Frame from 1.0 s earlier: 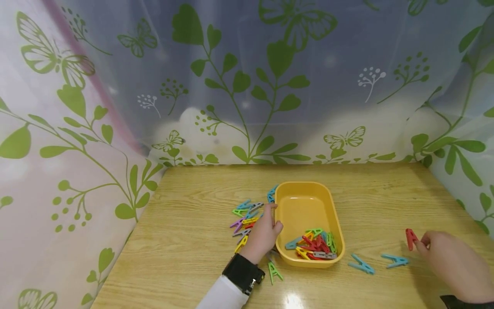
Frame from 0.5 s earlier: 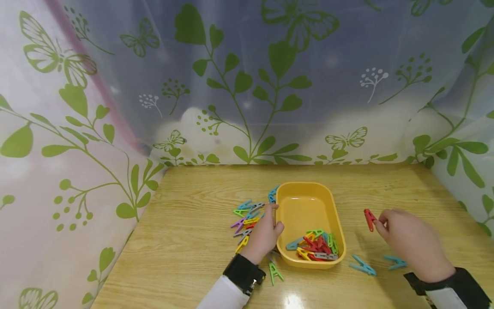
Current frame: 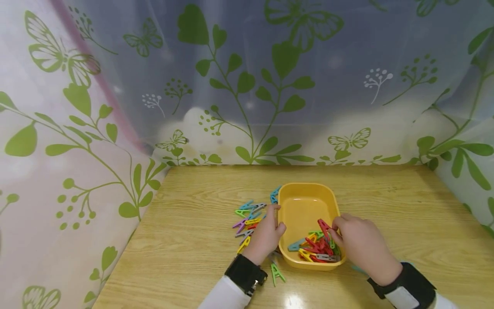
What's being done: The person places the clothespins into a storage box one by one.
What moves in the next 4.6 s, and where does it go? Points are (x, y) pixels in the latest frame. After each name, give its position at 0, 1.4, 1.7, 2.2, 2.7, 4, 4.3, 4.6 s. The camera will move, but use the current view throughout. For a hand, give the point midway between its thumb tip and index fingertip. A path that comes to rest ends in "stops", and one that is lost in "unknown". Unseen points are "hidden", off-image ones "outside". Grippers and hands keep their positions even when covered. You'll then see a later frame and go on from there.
red clothespin: (325, 229) (301, 226) stops
blue clothespin: (401, 265) (401, 265) (401, 265) (401, 265) (401, 265) (393, 264) (377, 234) (355, 222)
right hand: (329, 229) (326, 231) (345, 222) (367, 231) (379, 250) (382, 247) (370, 233) (350, 220)

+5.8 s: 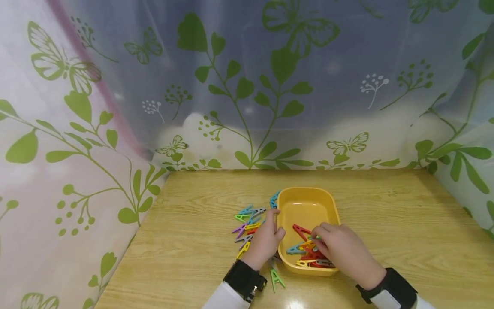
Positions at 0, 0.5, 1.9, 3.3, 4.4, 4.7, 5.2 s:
blue clothespin: (367, 274) (367, 274) (367, 274) (362, 268) (314, 234) (311, 236) (306, 238)
right hand: (309, 238) (306, 240) (344, 238) (351, 254) (312, 227) (301, 231) (298, 237)

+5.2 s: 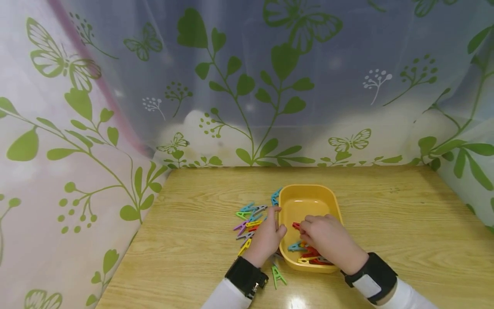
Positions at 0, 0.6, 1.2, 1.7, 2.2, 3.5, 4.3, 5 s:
left hand: (281, 213) (281, 212) (281, 212) (281, 212) (281, 212) (276, 208) (238, 219) (235, 223)
right hand: (299, 234) (325, 192) (330, 193) (327, 198) stops

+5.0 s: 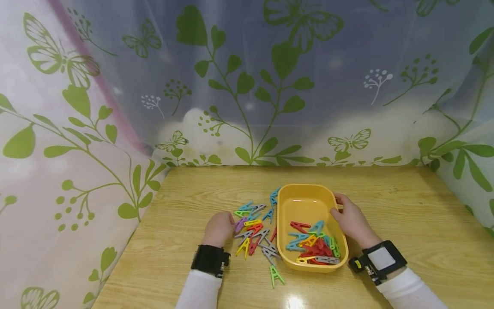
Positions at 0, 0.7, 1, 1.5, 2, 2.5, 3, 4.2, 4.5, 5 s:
purple clothespin: (241, 224) (259, 210) (281, 222) (291, 237) (292, 246) (296, 254) stops
yellow clothespin: (253, 223) (253, 223) (253, 223) (253, 223) (253, 223) (253, 223) (253, 223) (254, 223) (253, 222) (252, 210)
left hand: (233, 222) (254, 210) (273, 220) (284, 232) (287, 237) (283, 229) (250, 211) (251, 222) (250, 221) (249, 210)

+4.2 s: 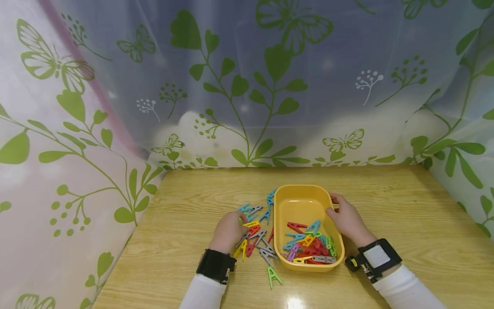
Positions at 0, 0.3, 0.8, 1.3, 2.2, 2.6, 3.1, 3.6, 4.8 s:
yellow clothespin: (251, 224) (250, 223) (249, 211) (270, 213) (301, 247) (299, 251) stops
left hand: (248, 223) (247, 223) (246, 211) (264, 213) (292, 244) (293, 248) (274, 225) (248, 213) (237, 235)

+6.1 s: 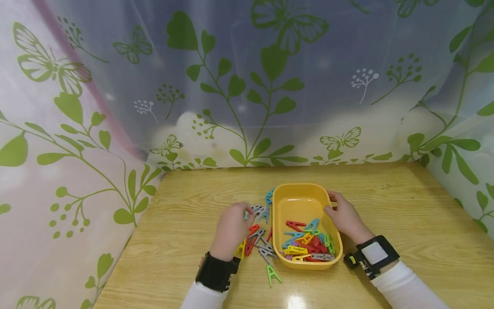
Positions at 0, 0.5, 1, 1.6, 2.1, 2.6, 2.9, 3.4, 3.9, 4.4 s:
gray clothespin: (259, 214) (283, 227) (288, 235) (288, 241) stops
left hand: (254, 213) (275, 224) (278, 229) (281, 234) (281, 234) (255, 212) (250, 215) (249, 223) (248, 227) (246, 227)

